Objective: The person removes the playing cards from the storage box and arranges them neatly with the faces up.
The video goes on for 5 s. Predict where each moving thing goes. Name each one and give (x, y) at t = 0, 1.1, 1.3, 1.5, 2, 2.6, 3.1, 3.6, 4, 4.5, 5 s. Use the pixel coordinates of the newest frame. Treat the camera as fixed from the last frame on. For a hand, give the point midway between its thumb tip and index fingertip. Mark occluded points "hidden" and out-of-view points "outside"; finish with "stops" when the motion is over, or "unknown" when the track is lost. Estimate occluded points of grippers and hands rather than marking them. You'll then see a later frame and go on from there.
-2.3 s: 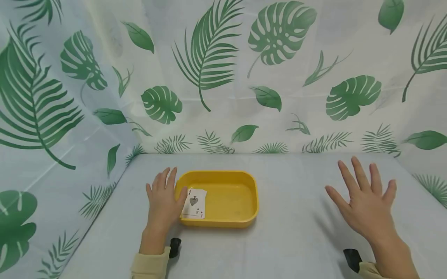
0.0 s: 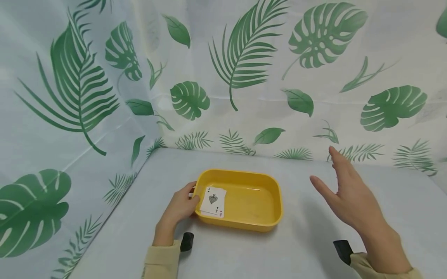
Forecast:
right hand: (327, 162) (272, 147) (264, 148) (256, 150) (234, 160) (222, 174) (218, 181) (218, 191) (219, 198) (218, 203) (220, 205)

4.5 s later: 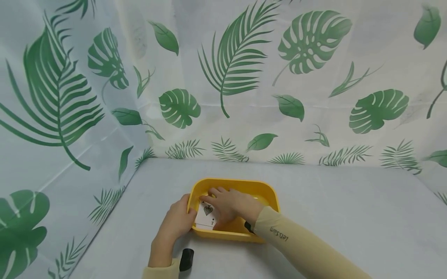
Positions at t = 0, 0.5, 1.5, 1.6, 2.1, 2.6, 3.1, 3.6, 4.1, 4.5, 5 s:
ace of spades playing card: (207, 211) (208, 211) (207, 212) (207, 211) (211, 204) (217, 198) (231, 192) (244, 185) (264, 177) (272, 178) (288, 178)
right hand: (213, 213) (215, 215) (216, 213) (216, 213) (217, 208) (221, 200) (235, 194) (250, 187) (270, 179) (278, 179) (294, 180)

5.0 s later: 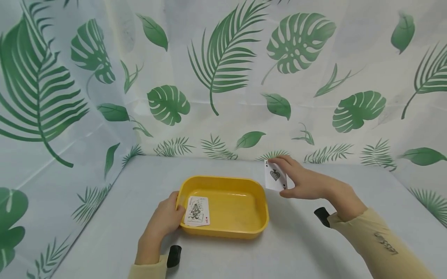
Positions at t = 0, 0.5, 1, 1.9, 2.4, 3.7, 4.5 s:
ace of spades playing card: (275, 175) (281, 185) (281, 192) (281, 204) stops
right hand: (281, 176) (287, 188) (287, 196) (287, 208) (286, 209) (287, 200) (282, 188)

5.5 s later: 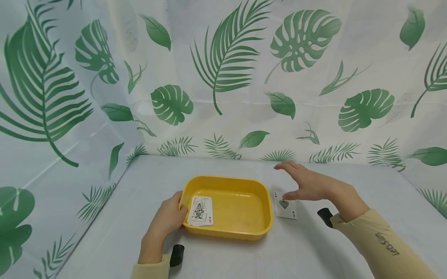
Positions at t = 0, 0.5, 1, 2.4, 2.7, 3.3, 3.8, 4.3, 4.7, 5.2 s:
right hand: (284, 182) (282, 181) (282, 182) (274, 180) (272, 179) (267, 180) (263, 180) (257, 180) (250, 180) (244, 181)

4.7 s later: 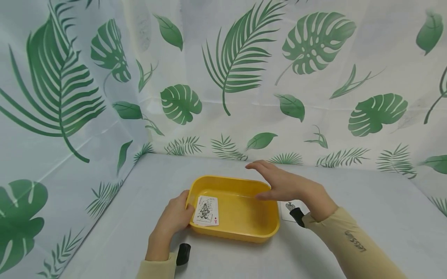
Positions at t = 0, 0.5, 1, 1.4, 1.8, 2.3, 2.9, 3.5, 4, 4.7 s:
right hand: (258, 182) (252, 182) (246, 184) (241, 186) (235, 188) (228, 188) (220, 193) (213, 201) (211, 206) (210, 211)

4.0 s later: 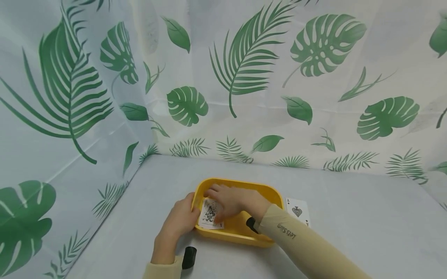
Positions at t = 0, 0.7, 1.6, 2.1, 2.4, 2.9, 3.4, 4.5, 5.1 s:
joker playing card: (210, 213) (210, 214) (210, 214) (210, 211) (210, 210) (211, 208) (212, 208) (215, 205) (218, 203)

